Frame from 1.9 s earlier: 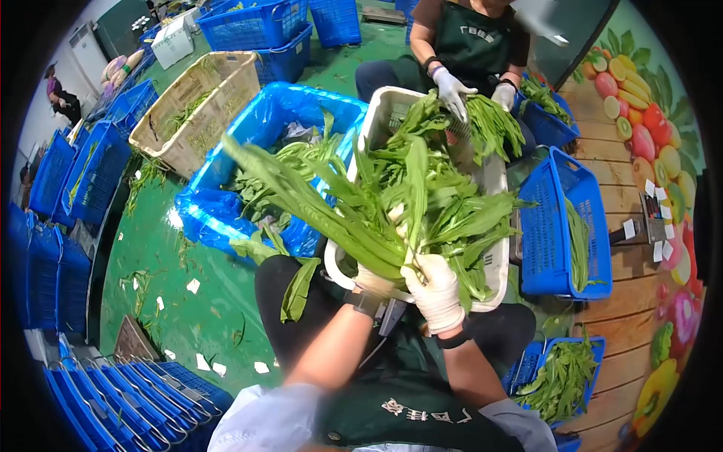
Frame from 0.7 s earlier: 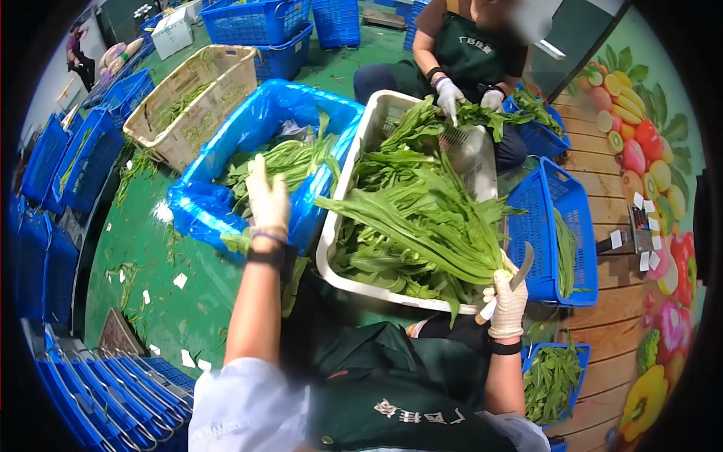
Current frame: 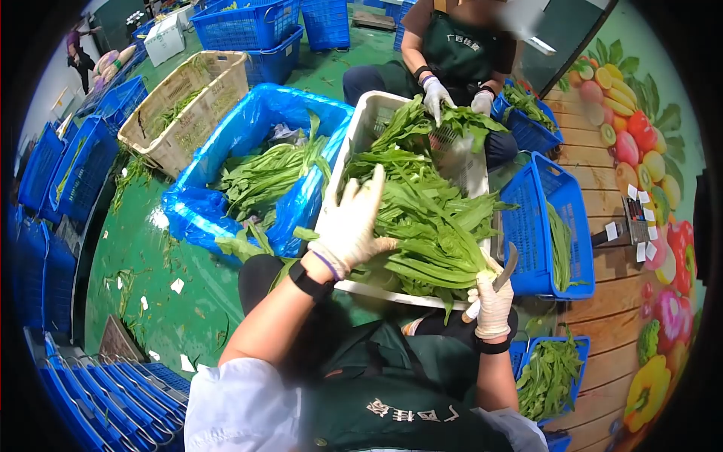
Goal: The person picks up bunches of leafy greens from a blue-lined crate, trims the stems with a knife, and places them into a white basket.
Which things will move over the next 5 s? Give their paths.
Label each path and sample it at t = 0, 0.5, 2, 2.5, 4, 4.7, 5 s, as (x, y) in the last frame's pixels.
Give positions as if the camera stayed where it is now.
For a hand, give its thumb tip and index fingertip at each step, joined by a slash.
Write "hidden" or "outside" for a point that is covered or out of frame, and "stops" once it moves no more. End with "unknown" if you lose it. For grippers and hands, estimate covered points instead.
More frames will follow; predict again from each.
curved knife with wooden handle: (496, 284) (519, 290) (421, 292) (491, 289) (419, 283) (414, 280) (392, 214)
bunch of leafy greens: (429, 243) (421, 268) (325, 193) (404, 237) (398, 228) (398, 228) hidden
bunch of leafy greens: hidden hidden hidden (258, 194) (280, 170) (264, 177) (266, 147)
left hand: (391, 230)/(382, 170) (365, 212)/(381, 195) (374, 204)/(379, 186) (285, 176)/(335, 166) (270, 181)/(264, 174) (261, 181)/(251, 180) (257, 170)/(248, 131)
right hand: (481, 273)/(486, 255) (496, 286)/(498, 261) (412, 276)/(403, 274) (483, 274)/(480, 259) (405, 286)/(399, 284) (399, 279)/(397, 275) (375, 196)/(385, 181)

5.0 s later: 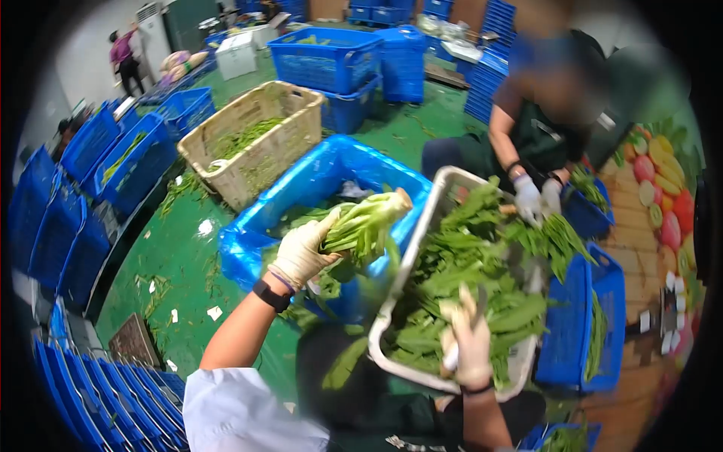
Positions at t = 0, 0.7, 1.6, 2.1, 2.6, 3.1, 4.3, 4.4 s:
curved knife with wooden handle: (469, 328) (503, 361) (513, 383) (488, 400) (477, 405) (474, 397) hidden hidden
bunch of leafy greens: (352, 232) (484, 346) (550, 332) (540, 328) (507, 316) (502, 323) outside (564, 448)
left hand: (340, 255)/(337, 211) (489, 364)/(480, 334) (513, 397)/(514, 354) (500, 356)/(492, 340) (489, 352)/(489, 334) (473, 352)/(484, 341) (485, 354)/(483, 347) (484, 347)/(482, 339)
right hand: (458, 312)/(466, 291) (508, 369)/(507, 360) (523, 363)/(509, 366) (495, 376)/(499, 366) (495, 377)/(490, 366) (511, 361)/(498, 359) outside outside/(574, 442)

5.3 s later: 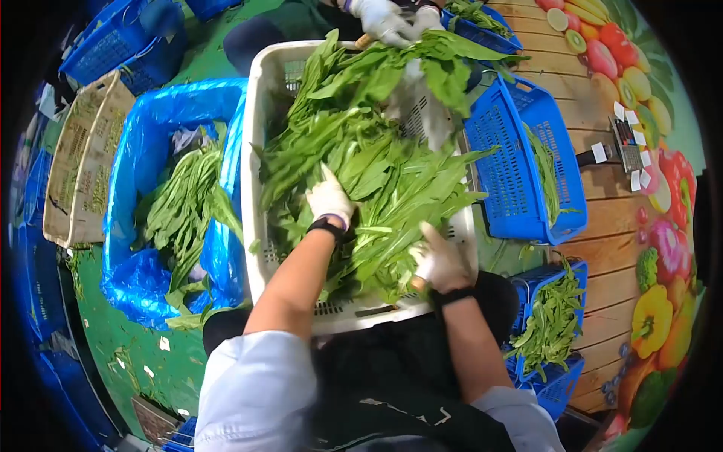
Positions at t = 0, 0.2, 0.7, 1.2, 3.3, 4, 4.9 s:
curved knife with wooden handle: (423, 279) (400, 251) hidden hidden hidden (575, 299) (414, 311)
handful of loose green leaves: (407, 220) (386, 213) (353, 273) (382, 229) (534, 309) (559, 331) (559, 331)
left hand: (357, 203)/(324, 167) (324, 198)/(314, 187) (331, 266)/(342, 254) (317, 178)/(298, 146) (413, 321)/(406, 306) (295, 228)/(293, 226) (199, 203)/(193, 203)
right hand: (424, 231)/(428, 228) (399, 215)/(406, 212) (377, 290)/(384, 223) (404, 232)/(402, 234) (549, 314)/(558, 305) (569, 295)/(568, 258) (403, 318)/(400, 288)

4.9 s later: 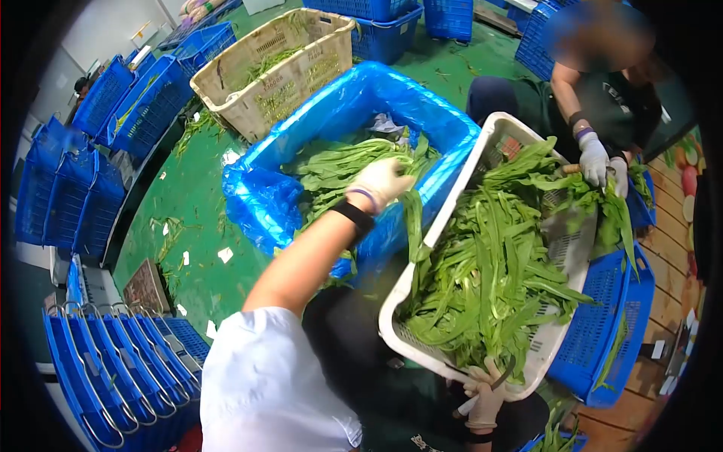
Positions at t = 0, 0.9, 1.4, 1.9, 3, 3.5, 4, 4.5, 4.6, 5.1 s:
curved knife with wooden handle: (488, 386) (495, 379) (455, 446) (537, 393) (549, 402) (536, 389) (524, 391) (528, 394) (529, 395) (533, 398)
bunch of leafy greens: (378, 186) (388, 189) (474, 336) (482, 408) (559, 357) (526, 343) (529, 351) (539, 354) (537, 358) (528, 351)
left hand: (411, 194)/(398, 188) (376, 207)/(369, 190) (481, 262)/(489, 221) (527, 403)/(526, 364) (502, 391)/(513, 345) (506, 382)/(509, 361) (509, 376)/(519, 355) (516, 381)/(527, 380) (511, 374)/(527, 374) (508, 395)/(511, 370)
right hand: (480, 386)/(489, 363) (484, 372)/(487, 361) outside/(422, 445) (530, 407)/(541, 395) (533, 405)/(538, 383) (521, 383)/(522, 376) (527, 383)/(522, 367) (531, 392)/(530, 376) (533, 403)/(530, 381) (505, 396)/(514, 386)

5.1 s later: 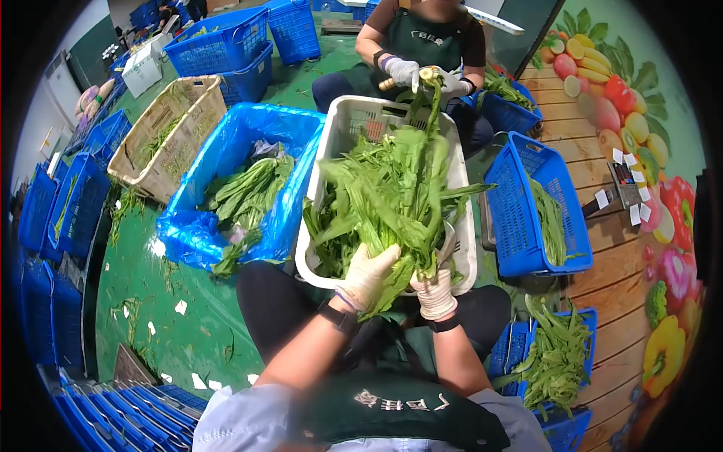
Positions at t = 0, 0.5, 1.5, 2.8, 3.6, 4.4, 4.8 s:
curved knife with wooden handle: (442, 254) (408, 278) hidden (388, 255) (390, 262) (252, 104) (315, 138)
bunch of leafy greens: (395, 215) (384, 215) (591, 361) hidden hidden hidden (556, 353)
bunch of leafy greens: hidden hidden hidden (287, 203) (243, 185) (207, 165) (283, 178)
left hand: (398, 249)/(394, 236) (368, 236)/(371, 224) (419, 275)/(419, 272) (280, 209)/(266, 203) (244, 195)/(240, 196) (199, 184)/(201, 165) (301, 195)/(288, 143)
right hand: (414, 264)/(415, 252) (425, 248)/(414, 250) (576, 375)/(574, 376) (371, 262)/(374, 258) (372, 264)/(373, 256) (236, 107)/(236, 107) (300, 161)/(301, 146)

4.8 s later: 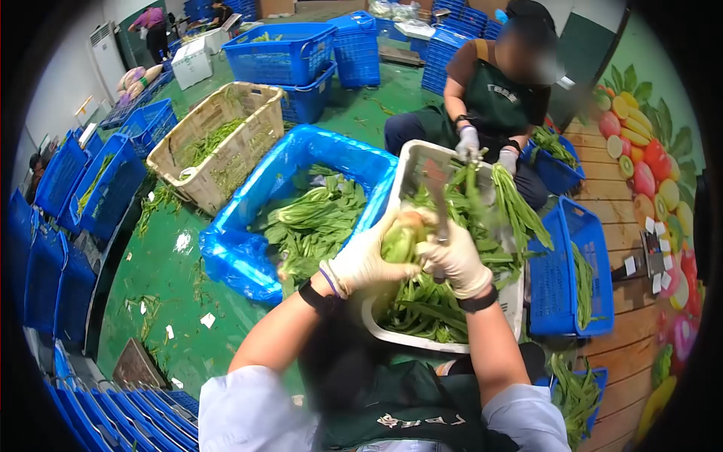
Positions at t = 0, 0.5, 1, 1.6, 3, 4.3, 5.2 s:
curved knife with wooden handle: (439, 217) (494, 269) (530, 308) (507, 336) (515, 305) (482, 324) (481, 324)
bunch of leafy greens: (395, 249) (406, 283) (520, 278) (470, 267) (482, 278) (448, 263) (439, 264)
left hand: (413, 271)/(397, 207) (457, 297)/(452, 276) (512, 340)/(501, 276) (475, 301)/(479, 288) (472, 304)/(468, 293) (445, 284)/(466, 281) (432, 291)/(432, 280)
right hand: (423, 240)/(420, 219) (494, 292)/(495, 289) (519, 313)/(507, 297) (500, 324)/(500, 314) (498, 299)/(503, 303) (475, 326)/(483, 312) (462, 323)/(467, 318)

